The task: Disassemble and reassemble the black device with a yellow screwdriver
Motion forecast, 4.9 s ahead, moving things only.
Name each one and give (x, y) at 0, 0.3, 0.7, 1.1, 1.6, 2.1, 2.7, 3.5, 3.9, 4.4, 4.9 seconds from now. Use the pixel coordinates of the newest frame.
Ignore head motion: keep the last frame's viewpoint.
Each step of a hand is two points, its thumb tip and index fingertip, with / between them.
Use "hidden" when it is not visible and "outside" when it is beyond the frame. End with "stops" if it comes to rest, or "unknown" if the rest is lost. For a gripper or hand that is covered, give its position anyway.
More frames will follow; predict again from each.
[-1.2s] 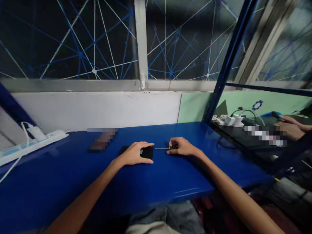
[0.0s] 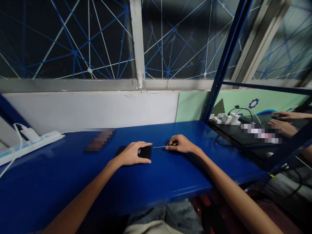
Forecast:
yellow and black screwdriver: (168, 146) (168, 147) (168, 147) (168, 148) (169, 146) (169, 146) (171, 144) (168, 153) stops
left hand: (151, 162)/(153, 144) (151, 162)/(153, 144) (151, 163)/(153, 144) (151, 163)/(154, 145) (152, 164)/(155, 148) (157, 167)/(159, 149) (152, 164)/(155, 146) (152, 161)/(153, 146) stops
right hand: (166, 148)/(171, 149) (166, 152)/(170, 147) (167, 148)/(171, 149) (167, 152)/(171, 149) (167, 149)/(172, 148) (168, 148)/(173, 148) (170, 146)/(174, 148) (168, 154)/(171, 157) (168, 154)/(170, 157) (165, 151)/(172, 155) (166, 159)/(172, 156)

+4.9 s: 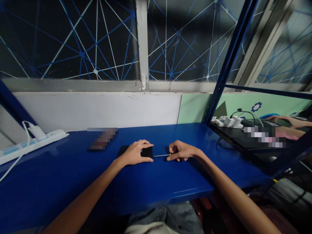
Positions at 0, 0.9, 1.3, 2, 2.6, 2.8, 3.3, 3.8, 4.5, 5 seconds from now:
yellow and black screwdriver: (170, 155) (169, 154) (169, 154) (169, 153) (169, 153) (169, 152) (169, 152) (170, 152) (171, 149) (173, 144)
left hand: (153, 161)/(155, 146) (154, 161)/(155, 146) (154, 161)/(155, 146) (152, 159)/(156, 157) (153, 159)/(155, 159) (153, 159)/(155, 159) (152, 159)/(155, 159) (152, 159)/(155, 160) (155, 154)/(155, 157) (152, 160)/(157, 146)
right hand: (168, 160)/(173, 157) (168, 162)/(172, 158) (169, 155)/(172, 156) (169, 152)/(170, 154) (168, 152)/(170, 154) (169, 154)/(172, 155) (167, 154)/(171, 154) (169, 159)/(173, 153) (170, 154)/(175, 151) (171, 148)/(177, 147)

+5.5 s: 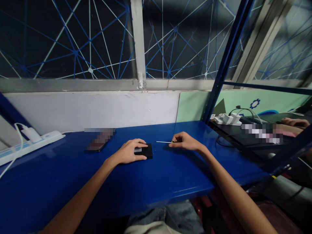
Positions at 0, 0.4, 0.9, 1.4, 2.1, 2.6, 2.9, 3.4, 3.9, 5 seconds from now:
black rectangular device: (137, 151) (142, 150) (138, 153) (132, 159) (134, 158) (134, 159) (136, 156) (132, 154) stops
yellow and black screwdriver: (172, 142) (171, 142) (171, 142) (171, 142) (171, 143) (171, 143) (171, 143) (171, 145) (168, 149) (168, 148)
left hand: (147, 158)/(149, 148) (154, 154)/(153, 145) (150, 155)/(149, 145) (143, 145)/(138, 132) (144, 144)/(135, 132) (146, 147)/(147, 149) (144, 140)/(140, 146) (145, 141)/(145, 139) (146, 143)/(146, 142) (147, 145)/(147, 147)
right hand: (170, 146)/(176, 146) (170, 146)/(176, 146) (170, 145)/(177, 145) (170, 146)/(176, 146) (169, 146)/(175, 147) (169, 147)/(174, 147) (169, 147)/(175, 147) (168, 147)/(174, 149) (165, 150)/(173, 154) (166, 148)/(170, 150)

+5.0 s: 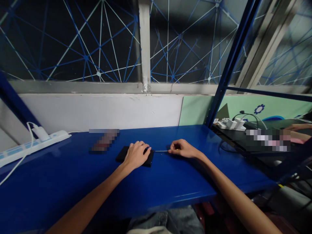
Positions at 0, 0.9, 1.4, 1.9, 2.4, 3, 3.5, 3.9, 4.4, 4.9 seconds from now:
left hand: (150, 147)/(150, 149) (153, 161)/(153, 151) (154, 168)/(154, 152) (155, 167)/(154, 151) (155, 167)/(154, 150) (155, 167)/(154, 150) (155, 167)/(155, 149) (155, 167)/(156, 149) (155, 167)/(156, 148) (159, 171)/(160, 151)

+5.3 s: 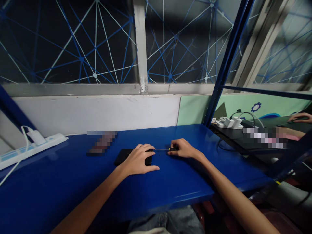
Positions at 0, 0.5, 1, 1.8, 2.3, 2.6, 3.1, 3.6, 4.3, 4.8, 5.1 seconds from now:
yellow and black screwdriver: (170, 149) (173, 143) (171, 151) (170, 157) (169, 157) (170, 157) (169, 155) stops
left hand: (159, 170)/(158, 156) (159, 169)/(161, 153) (152, 168)/(154, 149) (153, 168)/(155, 149) (153, 167)/(155, 149) (153, 166)/(154, 148) (153, 166)/(154, 148) (154, 164)/(154, 147) (154, 161)/(156, 147) (153, 162)/(155, 146) (154, 167)/(156, 146)
right hand: (169, 154)/(173, 151) (171, 147)/(177, 147) (172, 153)/(176, 157) (171, 159)/(174, 163) (170, 160)/(175, 162) (168, 164)/(174, 162) (168, 160)/(175, 158) (166, 157)/(172, 158) (167, 158)/(171, 156) (168, 158)/(173, 157) (167, 161)/(170, 154)

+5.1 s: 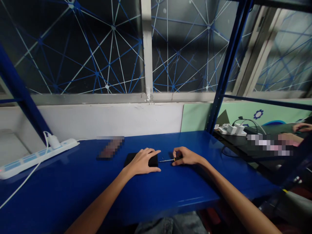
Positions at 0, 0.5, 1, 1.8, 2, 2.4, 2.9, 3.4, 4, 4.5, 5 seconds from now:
yellow and black screwdriver: (174, 159) (174, 159) (174, 159) (174, 159) (174, 159) (174, 159) (174, 159) (174, 159) (176, 156) (176, 156) (179, 151)
left hand: (161, 171)/(162, 151) (159, 167)/(160, 163) (158, 166)/(160, 163) (157, 164)/(160, 163) (157, 164)/(160, 163) (158, 164)/(160, 162) (158, 164)/(160, 162) (157, 165)/(160, 163) (160, 159)/(160, 162) (160, 156)/(160, 158) (156, 166)/(158, 152)
right hand: (173, 166)/(176, 159) (173, 165)/(178, 160) (173, 163)/(177, 160) (173, 165)/(177, 159) (174, 165)/(178, 159) (173, 165)/(178, 159) (172, 159)/(177, 160) (174, 164)/(177, 159) (174, 161)/(179, 157) (175, 160)/(179, 156) (177, 154)/(182, 153)

